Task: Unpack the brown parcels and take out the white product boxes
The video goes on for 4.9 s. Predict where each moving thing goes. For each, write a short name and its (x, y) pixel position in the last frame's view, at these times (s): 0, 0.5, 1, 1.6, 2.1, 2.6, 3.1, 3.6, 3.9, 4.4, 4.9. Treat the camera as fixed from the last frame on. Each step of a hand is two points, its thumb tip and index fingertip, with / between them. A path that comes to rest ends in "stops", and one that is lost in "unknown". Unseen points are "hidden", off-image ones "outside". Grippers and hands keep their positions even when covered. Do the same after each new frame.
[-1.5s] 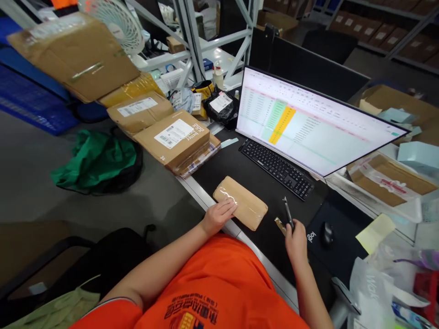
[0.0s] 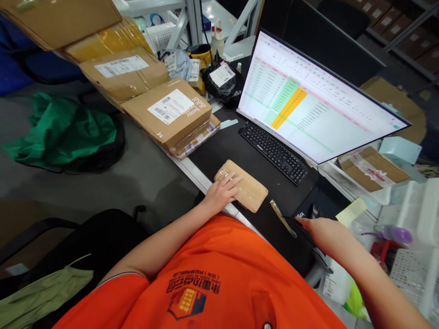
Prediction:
brown cardboard parcel with white 'beauty' lettering: (242, 186) (248, 183) (245, 186) (241, 189) (244, 183) (239, 185) (238, 190) (244, 192) (233, 191) (251, 203) (268, 207)
white product box: hidden hidden (241, 183) (241, 183) (241, 183) (241, 183) (241, 183) (239, 181) (250, 186) (259, 202) (273, 208)
black utility knife: (294, 218) (295, 208) stops
left hand: (236, 197)/(238, 193) (239, 186)/(245, 185) (231, 198)/(232, 202) (231, 194)/(231, 183) (231, 194)/(230, 184) (231, 195)/(228, 174) (219, 178)/(223, 167) (217, 174)/(211, 157) (209, 183)/(220, 169) (223, 186)/(228, 166) (238, 199)/(239, 166)
right hand: (305, 222)/(292, 214) (267, 191)/(267, 178) (255, 185)/(255, 173) (246, 181)/(245, 176) (248, 171)/(252, 172) (253, 188)/(262, 169) (264, 184)/(265, 180) (245, 198)/(251, 186) (248, 203)/(252, 190) (259, 214)/(264, 207) (268, 213)/(269, 204)

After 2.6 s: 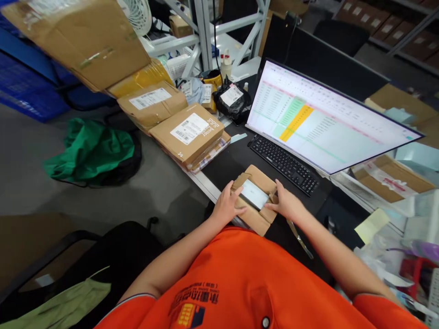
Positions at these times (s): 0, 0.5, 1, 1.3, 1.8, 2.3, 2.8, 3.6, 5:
brown cardboard parcel with white 'beauty' lettering: (254, 199) (255, 204) (261, 207) (251, 207) (269, 218) (286, 222) (247, 193) (266, 200) (266, 200)
white product box: (254, 195) (254, 195) (252, 194) (264, 199) (275, 215) (289, 222) (313, 205) (273, 196) (300, 210)
grey handheld barcode scanner: (346, 280) (346, 280) (346, 280) (346, 280) (346, 280) (346, 280) (346, 280) (348, 281) (346, 263)
left hand: (245, 207)/(242, 187) (233, 190)/(237, 180) (232, 187)/(226, 171) (226, 197)/(234, 181) (238, 200)/(241, 179) (253, 212)/(252, 179) (228, 179)/(212, 171) (270, 203)/(259, 190) (296, 216)/(283, 196)
right hand: (266, 200)/(274, 181) (278, 196)/(278, 192) (260, 211)/(265, 198) (264, 216)/(266, 203) (275, 227)/(279, 220) (285, 227)/(284, 217) (329, 220)/(321, 209) (346, 276)/(343, 281) (328, 253)/(339, 252)

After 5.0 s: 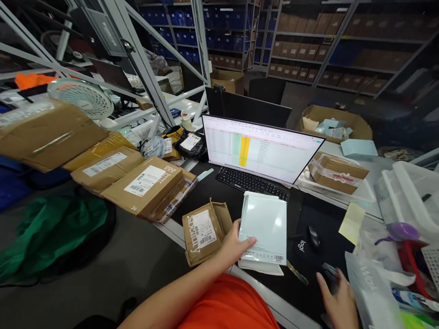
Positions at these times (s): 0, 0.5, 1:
brown cardboard parcel with white 'beauty' lettering: (205, 232) (214, 222) (210, 224)
white product box: (263, 230) (310, 235) (345, 108)
grey handheld barcode scanner: (331, 277) (344, 270) (344, 270)
left hand: (257, 238)/(247, 221) (206, 234)/(203, 229) (203, 250)/(196, 235)
right hand: (314, 272)/(329, 266) (336, 237)/(326, 234) (354, 143)/(354, 143)

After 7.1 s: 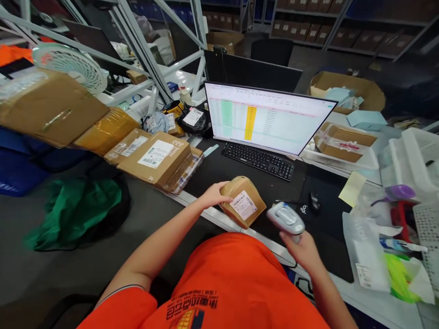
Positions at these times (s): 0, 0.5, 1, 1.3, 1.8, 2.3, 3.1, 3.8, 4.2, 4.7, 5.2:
brown taped parcel with shipping label: (242, 201) (240, 200) (223, 210) (230, 200) (236, 194) (234, 193) (232, 196) (225, 194) (228, 195) stops
grey handheld barcode scanner: (286, 219) (303, 217) (332, 237) stops
black utility knife: (291, 202) (291, 202) (291, 202) (291, 202) (291, 202) (291, 202) (251, 186) (237, 186) (228, 183) (236, 190) (254, 201)
left hand: (232, 201)/(232, 184) (232, 203)/(232, 183) (238, 188)/(231, 187) (233, 172)/(228, 175) (227, 177)/(224, 174) (216, 182)/(214, 179) (218, 195)/(207, 187) (213, 192)/(206, 187) (219, 192)/(208, 187) stops
right hand: (282, 232)/(281, 226) (297, 229)/(302, 226) (321, 234)/(346, 232) (306, 201)/(315, 196) (309, 202)/(314, 197) (310, 201)/(316, 197) (255, 193)/(251, 186) (240, 186)/(240, 186) (233, 185)/(229, 180) (245, 191)/(238, 189) (271, 209)/(258, 200)

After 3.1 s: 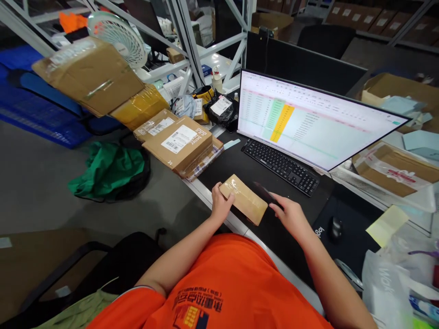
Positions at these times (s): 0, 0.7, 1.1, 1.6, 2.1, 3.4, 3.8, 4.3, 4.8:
brown taped parcel with shipping label: (244, 198) (238, 194) (241, 196) (240, 195) (242, 196) (237, 203) (223, 205) (228, 208) (230, 209)
black utility knife: (267, 194) (251, 190) (242, 184) (248, 194) (266, 211) (280, 186) (238, 193) (254, 202) (253, 208)
left hand: (231, 194)/(221, 183) (226, 189)/(220, 182) (232, 191)/(222, 183) (229, 189)/(221, 183) (230, 188)/(223, 182) (232, 189)/(231, 177) (227, 198)/(222, 186) (223, 202)/(221, 190) (233, 199)/(224, 192)
right hand: (271, 204)/(267, 194) (256, 193)/(256, 192) (248, 190)/(245, 183) (261, 200)/(253, 194) (286, 227)/(272, 211) (277, 194)/(276, 188) (226, 203)/(234, 195) (244, 209)/(250, 199) (241, 217)/(250, 203)

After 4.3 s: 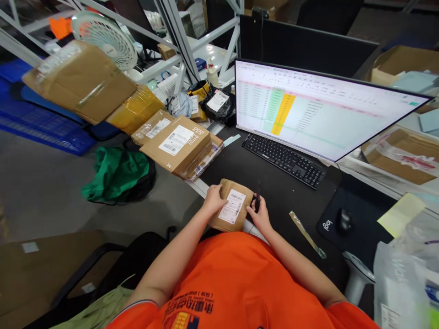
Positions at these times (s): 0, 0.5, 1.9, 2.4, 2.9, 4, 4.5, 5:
brown taped parcel with shipping label: (231, 206) (233, 206) (260, 217) (260, 216) (260, 217) (254, 218) (259, 224) (253, 219)
white product box: hidden hidden hidden hidden hidden (255, 214) (258, 226) (246, 221)
black utility knife: (257, 198) (259, 201) (300, 223) (297, 224) (316, 192) (293, 205) stops
left hand: (226, 200)/(223, 188) (235, 196)/(226, 190) (268, 235)/(265, 222) (271, 236)/(268, 223) (271, 236)/(268, 224) (264, 244)/(266, 241) (255, 233)/(252, 230) (228, 210)/(233, 205)
right hand: (247, 206)/(253, 195) (245, 214)/(253, 199) (304, 223)/(295, 217) (303, 228)/(295, 221) (317, 196)/(313, 193) (268, 217)/(268, 203) (274, 208)/(268, 207) (264, 235)/(266, 237)

